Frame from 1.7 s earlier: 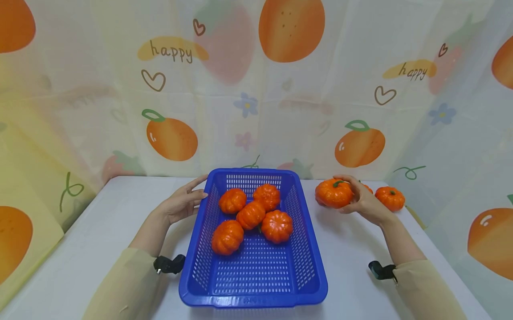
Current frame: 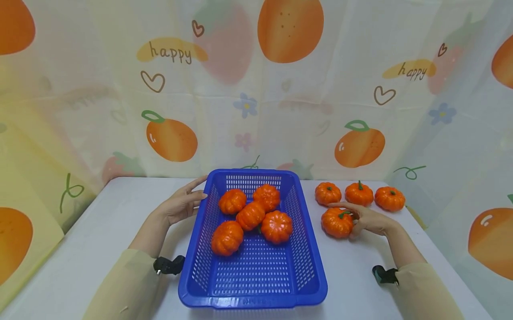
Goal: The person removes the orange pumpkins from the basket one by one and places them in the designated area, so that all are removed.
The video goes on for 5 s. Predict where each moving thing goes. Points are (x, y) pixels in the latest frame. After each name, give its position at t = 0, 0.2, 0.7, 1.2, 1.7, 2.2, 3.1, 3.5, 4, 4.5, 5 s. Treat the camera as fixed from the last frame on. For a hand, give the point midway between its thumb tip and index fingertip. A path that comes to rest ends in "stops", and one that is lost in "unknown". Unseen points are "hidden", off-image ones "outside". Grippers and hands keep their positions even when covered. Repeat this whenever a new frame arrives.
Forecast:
right hand: (336, 219) (336, 220) (339, 215) (340, 203) (325, 199) (301, 200) (251, 201) (244, 208) (244, 218) (247, 216) (247, 205)

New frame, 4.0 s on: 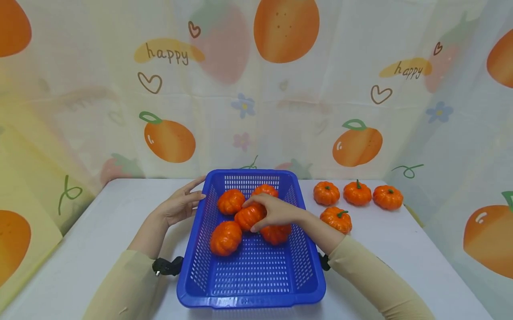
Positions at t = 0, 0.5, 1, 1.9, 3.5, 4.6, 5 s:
small orange pumpkin: (250, 216) (249, 218) (247, 210) (291, 179) hidden (370, 219) (371, 220)
right hand: (242, 218) (246, 217) (246, 206) (292, 172) unknown

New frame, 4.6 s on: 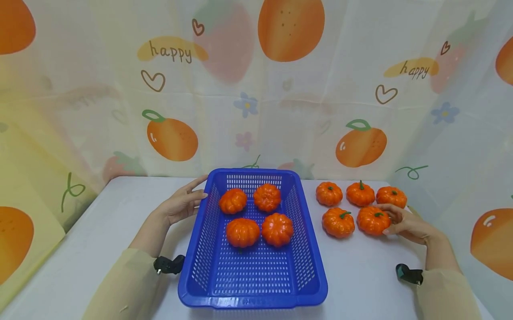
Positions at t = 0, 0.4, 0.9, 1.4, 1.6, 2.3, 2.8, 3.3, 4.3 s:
right hand: (373, 218) (371, 217) (375, 211) (376, 190) (369, 186) (328, 188) (301, 202) (274, 211) (269, 233)

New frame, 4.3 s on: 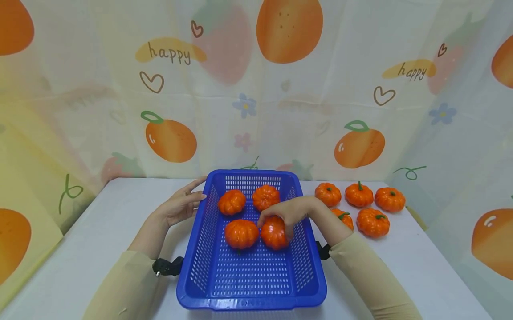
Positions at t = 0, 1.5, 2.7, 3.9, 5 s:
small orange pumpkin: (275, 232) (280, 197) (363, 177) (413, 205) (405, 225)
right hand: (268, 234) (275, 193) (359, 175) (412, 206) (401, 223)

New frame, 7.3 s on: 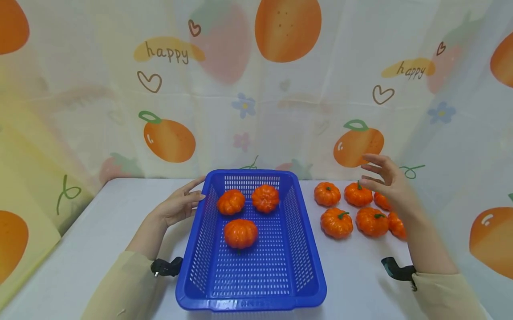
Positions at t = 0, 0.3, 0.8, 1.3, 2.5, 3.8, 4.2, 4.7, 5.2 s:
small orange pumpkin: (240, 234) (240, 234) (240, 234) (240, 234) (241, 235) (267, 211) (296, 201) (322, 207) (342, 222)
right hand: (355, 168) (326, 175) (277, 193) (246, 213) (233, 240) (257, 209) (291, 197) (320, 202) (343, 219)

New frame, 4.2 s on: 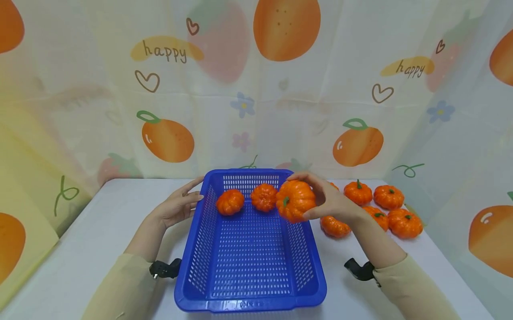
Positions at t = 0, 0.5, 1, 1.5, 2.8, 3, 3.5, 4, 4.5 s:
small orange pumpkin: (296, 201) (322, 207) (342, 222) (347, 247) (350, 258) stops
right hand: (290, 197) (319, 202) (342, 218) (346, 241) (349, 247) (353, 245) (354, 219) (320, 176) (281, 165)

